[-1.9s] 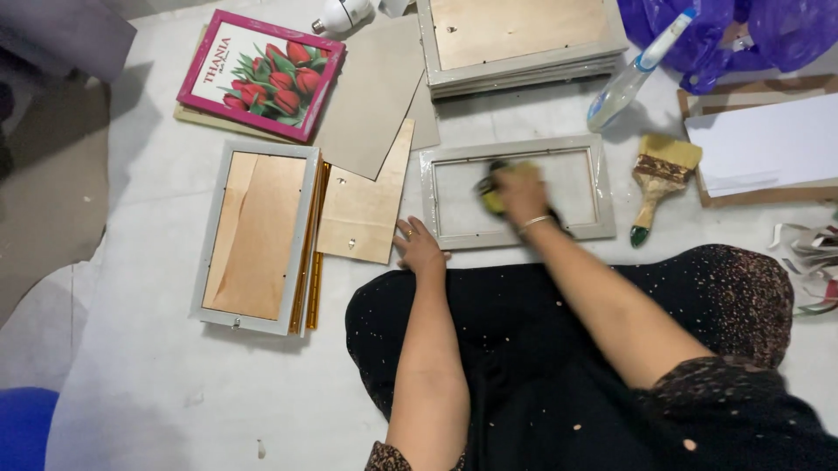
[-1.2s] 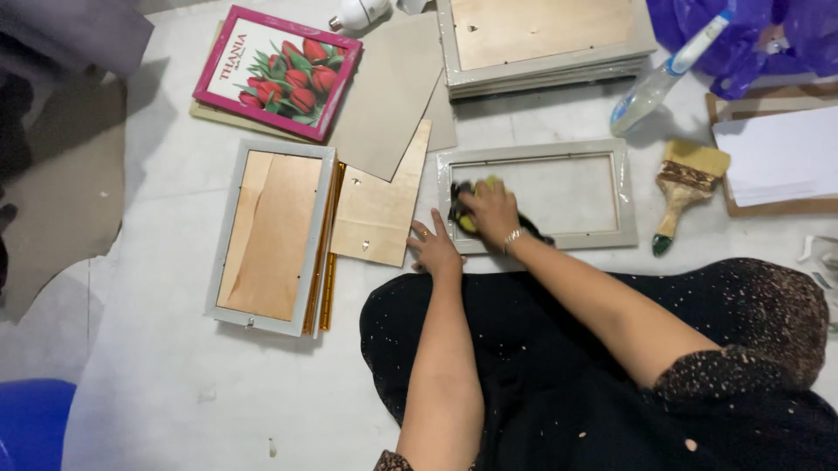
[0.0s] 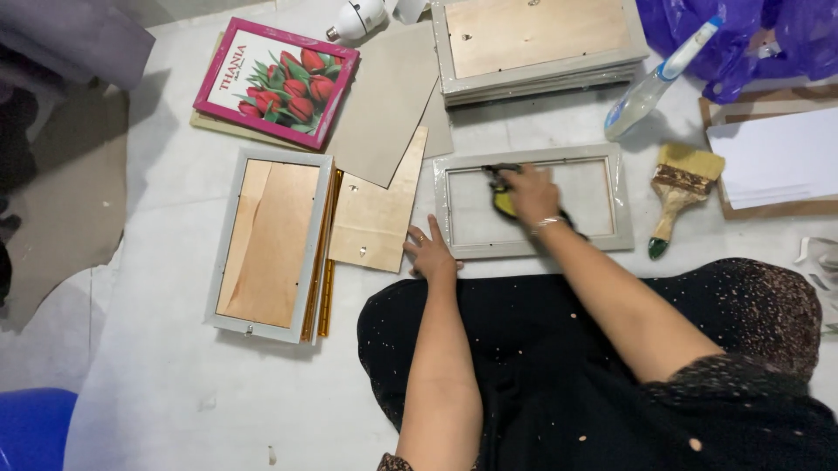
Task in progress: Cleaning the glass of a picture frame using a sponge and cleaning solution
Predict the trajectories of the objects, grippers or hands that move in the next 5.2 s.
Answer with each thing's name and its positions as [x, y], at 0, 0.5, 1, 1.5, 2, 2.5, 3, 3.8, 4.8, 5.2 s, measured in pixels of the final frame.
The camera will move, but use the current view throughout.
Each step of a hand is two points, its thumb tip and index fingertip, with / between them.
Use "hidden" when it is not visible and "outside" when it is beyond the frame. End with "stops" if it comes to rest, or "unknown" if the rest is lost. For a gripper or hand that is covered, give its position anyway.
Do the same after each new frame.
yellow and black cleaning sponge: [508, 192] [535, 181] [539, 194] [503, 202] [584, 206] [483, 216] [604, 210] [476, 179] [545, 218] [560, 177]
right hand: [519, 190]/[505, 176] [521, 185]/[536, 175] [540, 207]/[526, 191] [503, 211]/[487, 200] [581, 215]/[569, 204] [479, 219]/[471, 222] [600, 217]/[588, 208] [470, 184]/[463, 175] [546, 223]/[535, 215] [560, 190]/[555, 175]

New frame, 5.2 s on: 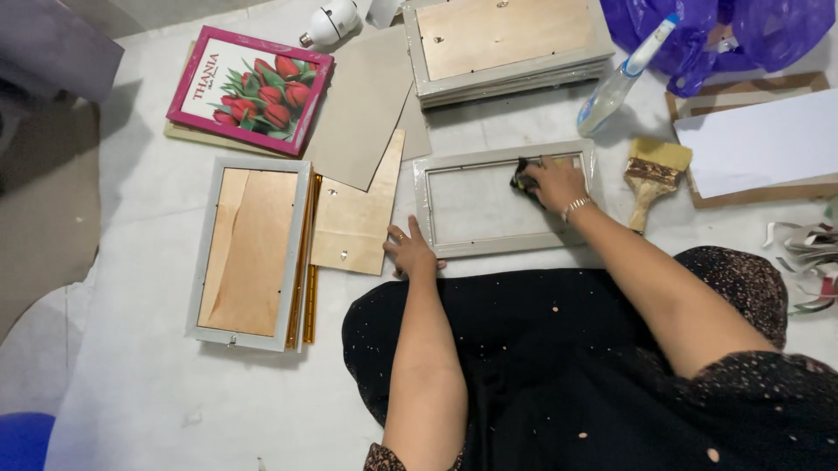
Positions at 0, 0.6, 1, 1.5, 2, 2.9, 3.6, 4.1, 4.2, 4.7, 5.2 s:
yellow and black cleaning sponge: [534, 178] [556, 165] [564, 215] [557, 173] [436, 188] [444, 216] [519, 210] [494, 214] [531, 212] [489, 219] [456, 182]
right hand: [535, 190]/[530, 175] [553, 173]/[558, 162] [560, 210]/[572, 204] [552, 171]/[567, 163] [436, 204]/[439, 190] [448, 220]/[439, 214] [516, 218]/[504, 214] [495, 217]/[484, 221] [534, 213]/[519, 216] [488, 222]/[476, 225] [450, 190]/[440, 186]

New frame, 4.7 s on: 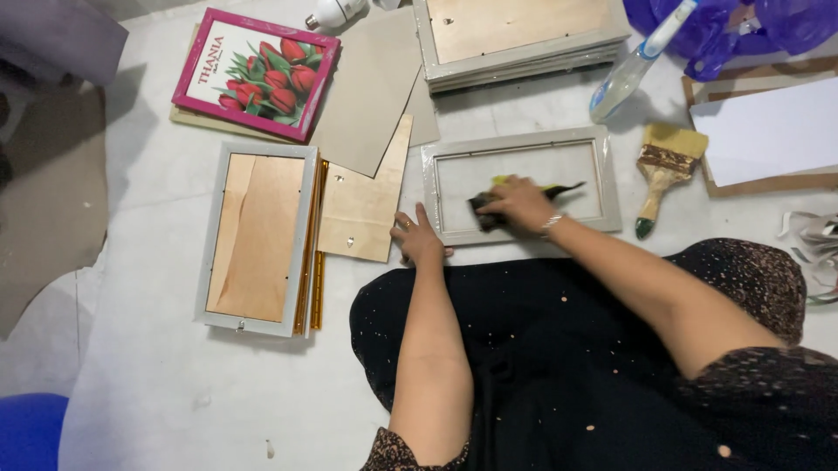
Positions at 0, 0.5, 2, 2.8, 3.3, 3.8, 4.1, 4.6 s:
yellow and black cleaning sponge: [499, 205] [465, 167] [557, 143] [556, 190] [567, 171] [564, 149] [581, 183] [574, 151]
left hand: [442, 250]/[418, 204] [441, 249]/[419, 204] [448, 243]/[421, 201] [454, 238]/[424, 216] [490, 235]/[437, 194] [487, 235]/[435, 195] stops
right hand: [498, 209]/[485, 211] [460, 175]/[449, 171] [559, 148]/[545, 138] [556, 196]/[539, 191] [563, 173]/[549, 169] [567, 147]/[558, 142] [586, 180]/[583, 175] [582, 150]/[585, 148]

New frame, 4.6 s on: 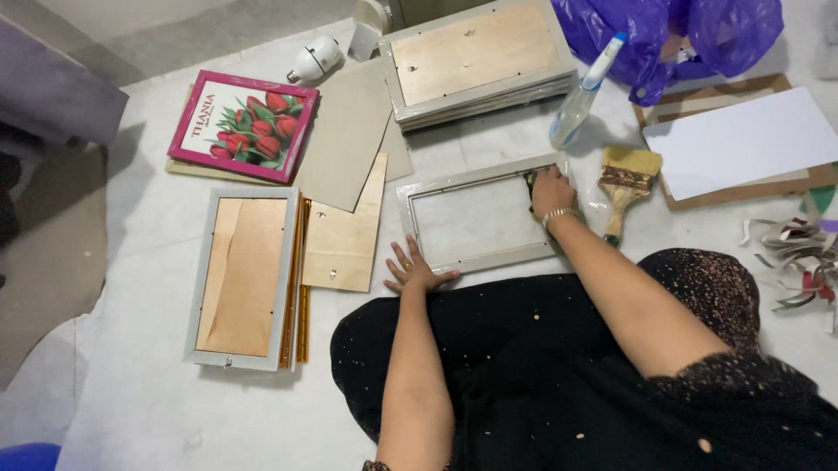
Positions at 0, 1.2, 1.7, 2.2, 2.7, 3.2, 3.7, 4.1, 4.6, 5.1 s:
yellow and black cleaning sponge: [538, 187] [508, 199] [478, 207] [496, 199] [436, 232] [544, 206] [446, 244] [550, 213] [474, 238] [436, 210]
right hand: [546, 186]/[548, 184] [514, 203]/[509, 198] [488, 216]/[478, 200] [502, 203]/[502, 197] [436, 232]/[421, 229] [547, 214]/[532, 204] [443, 246]/[433, 248] [554, 221]/[535, 213] [472, 240]/[465, 244] [435, 218]/[427, 213]

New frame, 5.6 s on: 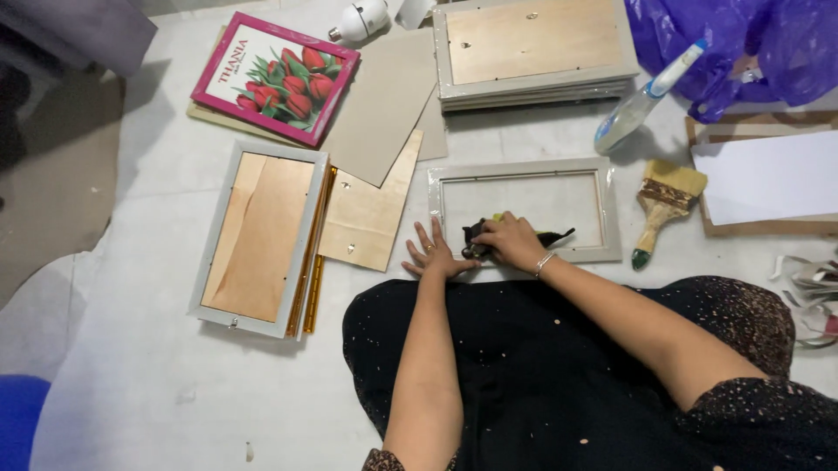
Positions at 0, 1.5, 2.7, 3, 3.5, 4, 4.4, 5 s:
yellow and black cleaning sponge: [491, 238] [552, 231] [572, 190] [578, 229] [578, 190] [573, 189] [577, 206] [577, 189]
right hand: [490, 244]/[478, 241] [555, 240]/[548, 226] [584, 183]/[584, 181] [592, 217]/[591, 218] [586, 185]/[586, 189] [577, 189]/[582, 185] [581, 206]/[588, 198] [574, 192]/[586, 180]

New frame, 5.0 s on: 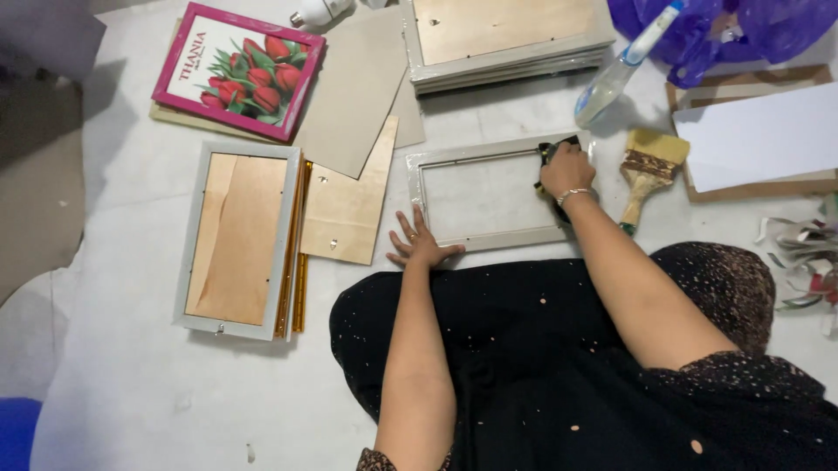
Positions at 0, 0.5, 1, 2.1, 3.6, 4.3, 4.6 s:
yellow and black cleaning sponge: [554, 162] [554, 195] [531, 196] [540, 193] [496, 190] [450, 187] [452, 189]
left hand: [460, 247]/[412, 204] [459, 244]/[411, 204] [463, 246]/[414, 204] [456, 257]/[429, 232] stops
right hand: [551, 165]/[562, 152] [556, 197]/[567, 185] [533, 191]/[528, 179] [536, 191]/[525, 190] [497, 194]/[486, 189] [449, 193]/[442, 187] [449, 203]/[441, 191]

